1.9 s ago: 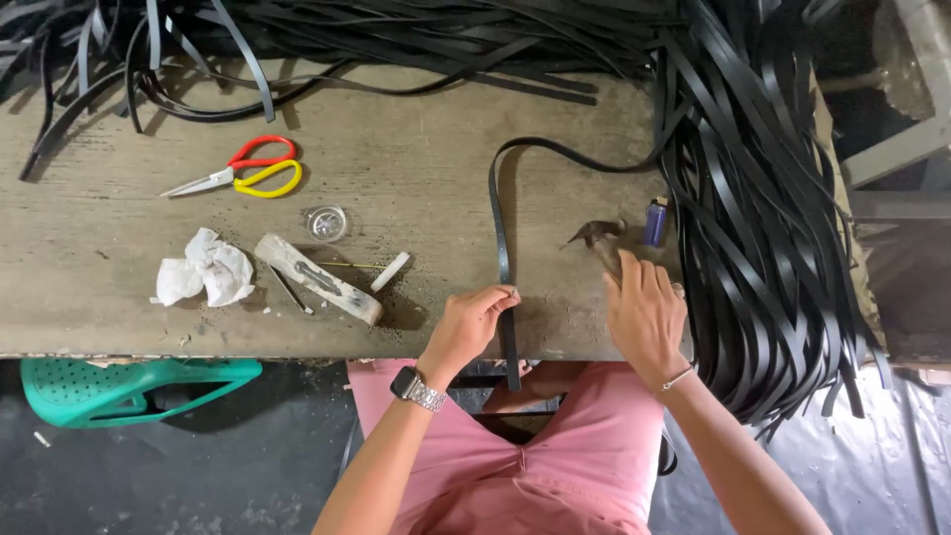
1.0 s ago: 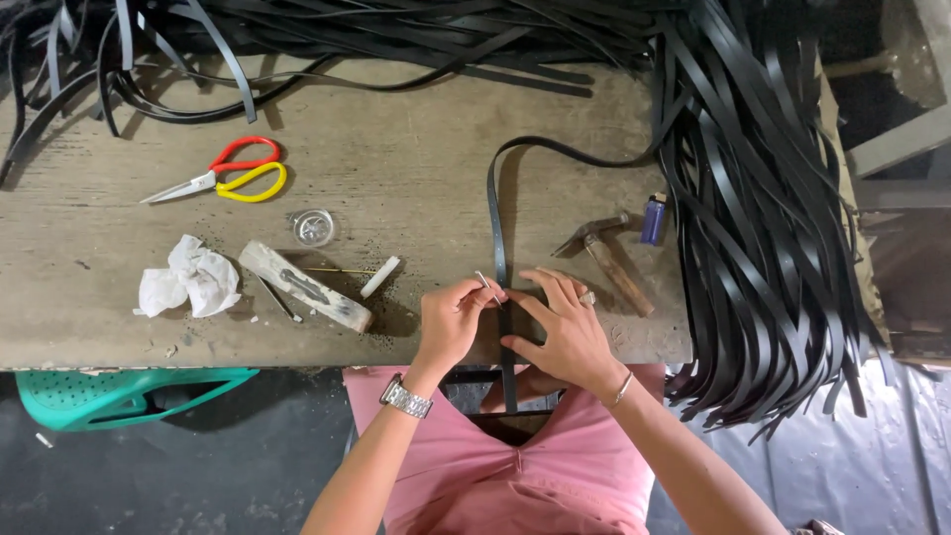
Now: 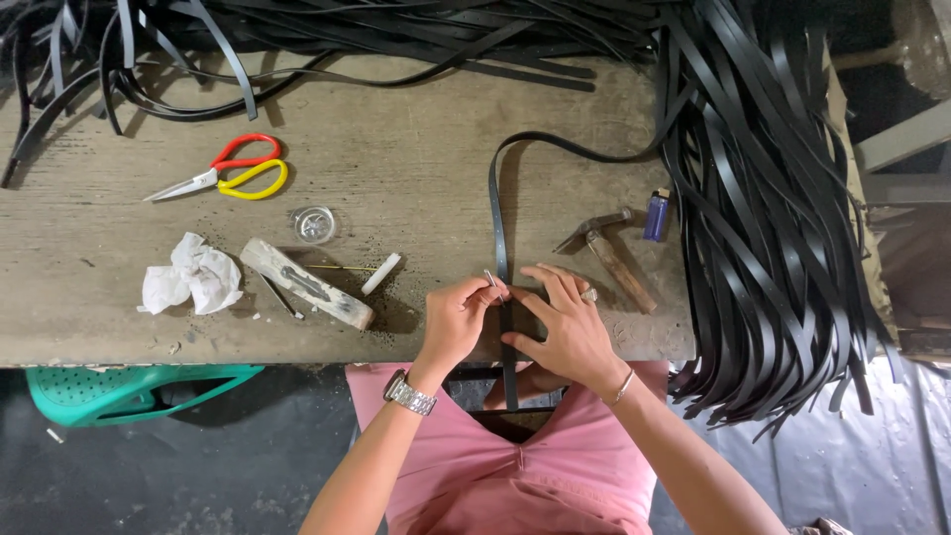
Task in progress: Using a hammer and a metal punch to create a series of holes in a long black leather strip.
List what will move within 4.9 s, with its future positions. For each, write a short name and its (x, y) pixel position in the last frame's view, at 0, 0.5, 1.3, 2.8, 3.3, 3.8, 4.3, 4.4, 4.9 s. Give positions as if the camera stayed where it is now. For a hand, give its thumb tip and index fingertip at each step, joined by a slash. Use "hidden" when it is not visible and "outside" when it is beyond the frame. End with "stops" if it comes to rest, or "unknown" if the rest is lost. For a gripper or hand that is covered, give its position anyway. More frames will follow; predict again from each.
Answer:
wooden-handled hammer: (608, 257) (603, 251) (560, 301) (601, 263) (597, 260) (545, 305) (564, 286) (586, 271) (598, 261)
thin metal punch: (495, 284) (503, 294) (512, 296) (494, 279) (505, 287) stops
left hand: (498, 283)/(505, 290) (508, 296)/(508, 302) (510, 300)/(512, 308) (496, 279)/(506, 287) (509, 291)/(512, 298) stops
right hand: (505, 340)/(510, 293) (599, 272)/(625, 259) (572, 332)/(582, 331) (503, 333)/(512, 293) (601, 280)/(619, 266) (544, 330)/(567, 320) (557, 321)/(580, 321) (575, 295)/(599, 301) (502, 319)/(509, 280)

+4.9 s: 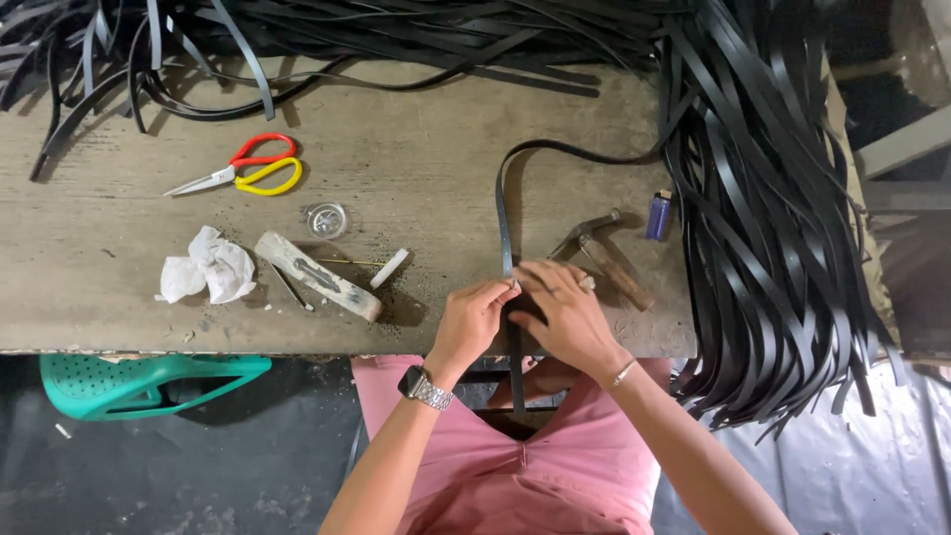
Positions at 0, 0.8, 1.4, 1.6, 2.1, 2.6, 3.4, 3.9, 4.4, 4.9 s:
wooden-handled hammer: (602, 257) (602, 257) (597, 251) (593, 255) (592, 286) (587, 252) (591, 257) (591, 257) (577, 256) (555, 279)
thin metal punch: (513, 284) (500, 276) (509, 282) (512, 287) (513, 286) (512, 283) (495, 272) (503, 276) (509, 283) (513, 285)
long black leather strip: (502, 168) (504, 181) (500, 182) (500, 182) (500, 182) (500, 182) (500, 195) stops
left hand: (513, 289)/(516, 297) (501, 273)/(510, 284) (514, 286)/(518, 292) (514, 289)/(518, 294) (513, 291)/(515, 298) (511, 289)/(516, 295) (497, 272)/(506, 284) (504, 281)/(511, 289) (501, 289)/(512, 293) (506, 290)/(514, 296)
right hand: (507, 314)/(514, 276) (500, 334)/(518, 293) (600, 276)/(620, 257) (591, 277)/(606, 279) (584, 322)/(600, 315) (599, 273)/(603, 251) (511, 331)/(523, 297) (513, 329)/(527, 296) (583, 284)/(595, 289) (577, 316)/(598, 324)

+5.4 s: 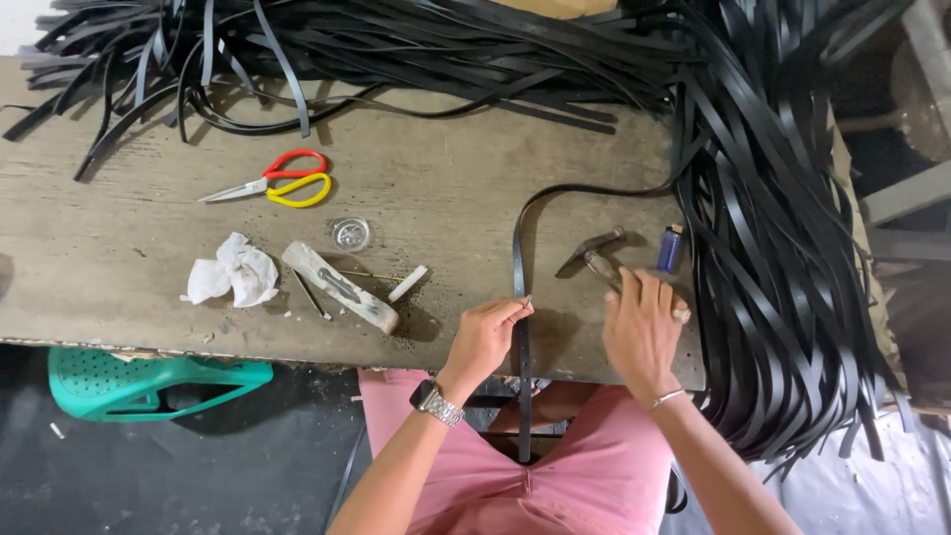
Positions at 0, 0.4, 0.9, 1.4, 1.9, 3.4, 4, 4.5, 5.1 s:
wooden-handled hammer: (605, 269) (612, 272) (612, 272) (612, 272) (606, 269) (622, 270) (622, 270) (622, 270) (590, 288)
thin metal punch: (526, 303) (495, 277) (513, 289) (515, 291) (524, 298) (523, 297) (510, 289) (518, 289) (529, 298)
long black leather strip: (519, 227) (517, 231) (519, 236) (518, 239) (518, 239) (518, 239) (525, 248) stops
left hand: (522, 311)/(529, 314) (500, 283)/(512, 291) (515, 288)/(524, 296) (515, 291)/(526, 299) (516, 303)/(531, 307) (522, 299)/(531, 307) (514, 289)/(523, 300) (515, 294)/(528, 300) (522, 305)/(534, 309)
right hand: (610, 297)/(623, 273) (522, 339)/(531, 311) (522, 345)/(534, 317) (522, 347)/(531, 314) (611, 292)/(626, 279) (521, 323)/(529, 299) (518, 337)/(530, 307) (527, 326)/(539, 307) (584, 321)/(595, 321)

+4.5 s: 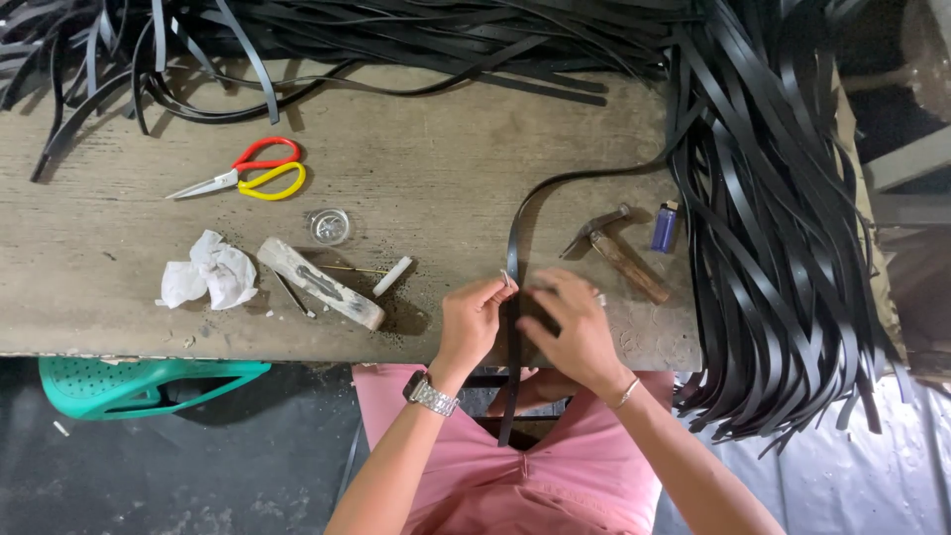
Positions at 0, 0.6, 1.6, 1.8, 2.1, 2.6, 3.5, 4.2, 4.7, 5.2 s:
wooden-handled hammer: (617, 254) (581, 277) (599, 265) (599, 265) (599, 265) (599, 265) (568, 281) (596, 254) (602, 259) (602, 259)
thin metal punch: (507, 279) (519, 286) (519, 285) (509, 282) (496, 279) (503, 279) (517, 285) (515, 287) (487, 266) (502, 276)
long black leather strip: (514, 235) (514, 235) (514, 235) (514, 235) (510, 248) (511, 252) (511, 252) (511, 252) (511, 254) (514, 264)
left hand: (503, 284)/(517, 290) (512, 294)/(525, 297) (510, 293)/(523, 296) (512, 288)/(520, 294) (494, 280)/(506, 287) (504, 281)/(515, 291) (509, 295)/(521, 297) (508, 294)/(522, 295) (487, 271)/(499, 271) (507, 277)/(514, 283)
right hand: (518, 316)/(530, 296) (576, 311)/(588, 310) (564, 284)/(572, 259) (514, 317)/(518, 281) (507, 331)/(517, 297) (510, 331)/(518, 297) (568, 314)/(590, 308) (607, 278)/(612, 250) (513, 323)/(516, 288) (512, 328)/(521, 297)

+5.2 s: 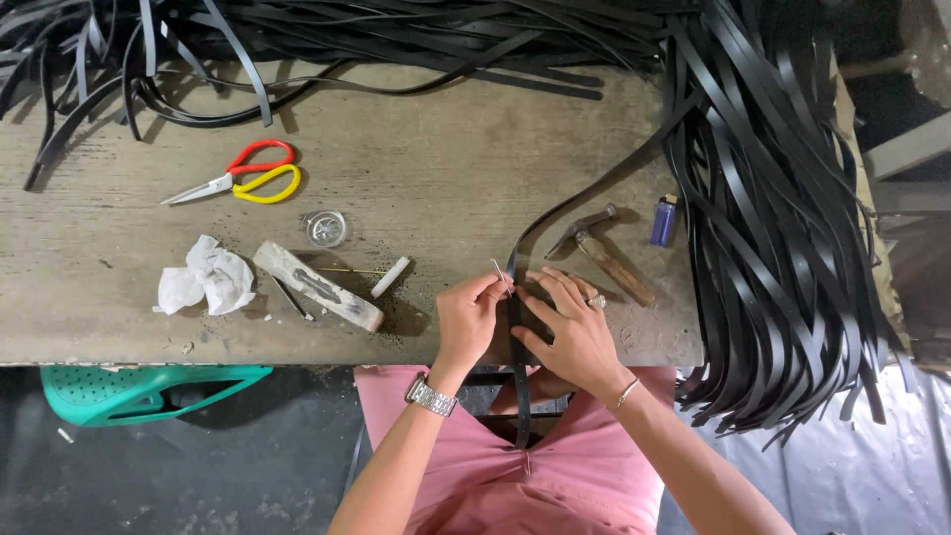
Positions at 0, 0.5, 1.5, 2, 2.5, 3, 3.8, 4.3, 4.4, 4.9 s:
wooden-handled hammer: (602, 256) (602, 256) (591, 275) (594, 255) (597, 259) (597, 259) (595, 252) (558, 266) (585, 264) (588, 260)
thin metal punch: (501, 275) (509, 278) (516, 284) (513, 281) (477, 262) (494, 272) (508, 275) stops
left hand: (506, 276)/(513, 282) (512, 284)/(520, 287) (515, 291)/(522, 290) (512, 291)/(520, 293) (480, 266)/(491, 266) (497, 275)/(506, 278) (501, 285)/(516, 283) stops
right hand: (512, 328)/(520, 295) (518, 321)/(525, 291) (587, 315)/(596, 297) (599, 280)/(610, 254) (511, 316)/(516, 279) (509, 326)/(519, 295) (596, 272)/(619, 264) (562, 294)/(584, 291) (589, 301)/(598, 294) (595, 283)/(606, 263)

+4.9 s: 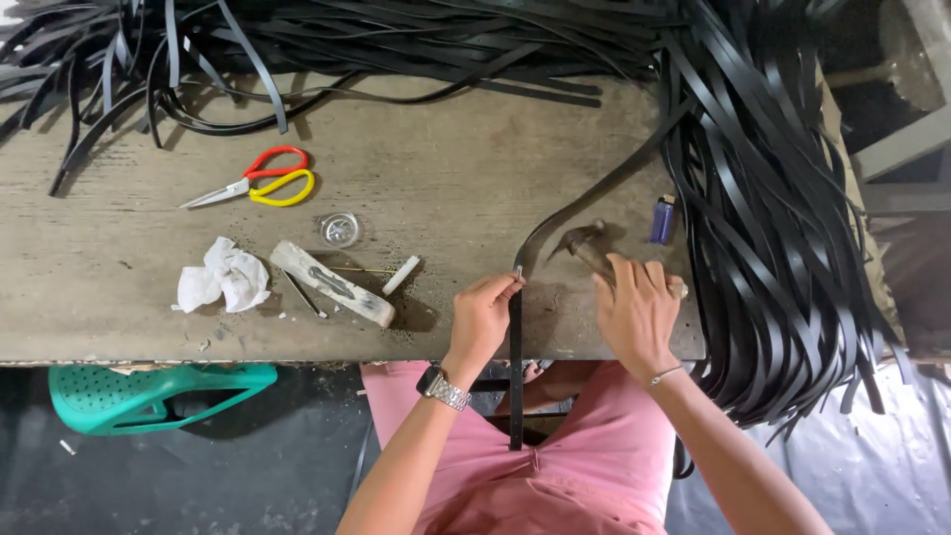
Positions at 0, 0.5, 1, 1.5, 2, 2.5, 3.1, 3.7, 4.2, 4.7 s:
thin metal punch: (519, 275) (498, 271) (476, 279) (464, 342) (458, 363) (448, 348) (465, 348) (525, 365) (494, 317) (515, 325)
long black leather strip: (519, 267) (519, 267) (519, 267) (506, 289) (494, 291) (492, 282) (498, 277) (569, 267) (571, 264) (563, 269)
left hand: (514, 285)/(526, 285) (505, 273)/(514, 279) (477, 282)/(490, 280) (475, 347)/(484, 356) (462, 364)/(471, 382) (449, 348)/(464, 360) (471, 349)/(485, 357) (532, 369)/(544, 370) (498, 323)/(509, 316) (519, 330)/(531, 327)
right hand: (600, 280)/(610, 260) (521, 316)/(525, 281) (523, 313)/(530, 289) (538, 310)/(532, 290) (490, 338)/(506, 287) (474, 345)/(490, 293) (510, 413)/(492, 419) (554, 330)/(531, 325) (568, 345)/(570, 361) (544, 352)/(538, 363)

